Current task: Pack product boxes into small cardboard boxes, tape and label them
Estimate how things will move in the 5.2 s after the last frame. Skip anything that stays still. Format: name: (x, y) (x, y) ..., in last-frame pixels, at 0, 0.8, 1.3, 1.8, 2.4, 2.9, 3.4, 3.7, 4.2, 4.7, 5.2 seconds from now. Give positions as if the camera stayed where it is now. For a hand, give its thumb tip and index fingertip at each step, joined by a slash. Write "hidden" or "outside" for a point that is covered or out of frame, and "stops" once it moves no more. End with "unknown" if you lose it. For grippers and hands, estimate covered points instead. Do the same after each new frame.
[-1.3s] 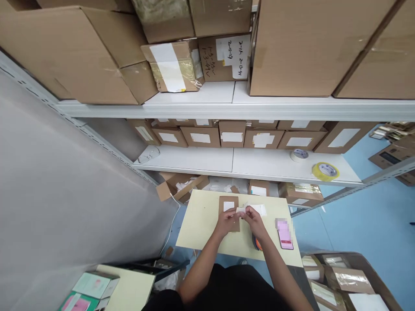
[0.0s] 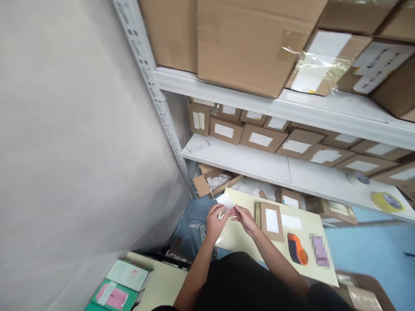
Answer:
small brown cardboard box: (270, 221) (270, 221) (270, 216) (269, 217) (259, 218) (261, 215) (337, 254) (369, 307) outside outside hidden
white adhesive label: (225, 203) (274, 222) (273, 216) (272, 216) (254, 211) hidden hidden hidden hidden hidden hidden
left hand: (227, 211)/(227, 208) (269, 224)/(261, 215) (269, 220)/(263, 211) (269, 219)/(263, 211) (261, 216)/(252, 207) (264, 219)/(256, 203) (339, 267)/(329, 240) outside/(374, 293) outside outside (387, 267)/(384, 253)
right hand: (235, 205)/(231, 211) (276, 229)/(276, 231) (277, 225)/(281, 226) (277, 226)/(279, 223) (276, 225)/(276, 219) (267, 230)/(267, 221) (353, 280)/(352, 273) outside outside outside (399, 275)/(391, 262)

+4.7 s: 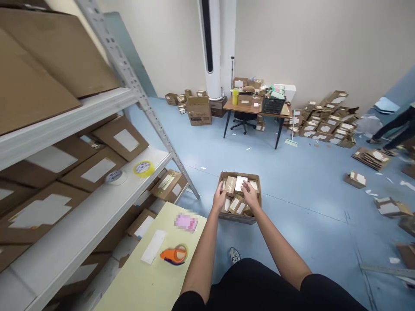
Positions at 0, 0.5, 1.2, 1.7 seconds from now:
orange tape dispenser: (174, 254) (174, 254) (176, 263) (188, 249)
left hand: (224, 189)/(221, 182) (162, 243)/(158, 231) outside outside
right hand: (241, 186)/(242, 180) (167, 240)/(168, 226) (148, 284)/(147, 271) (180, 273)/(180, 267)

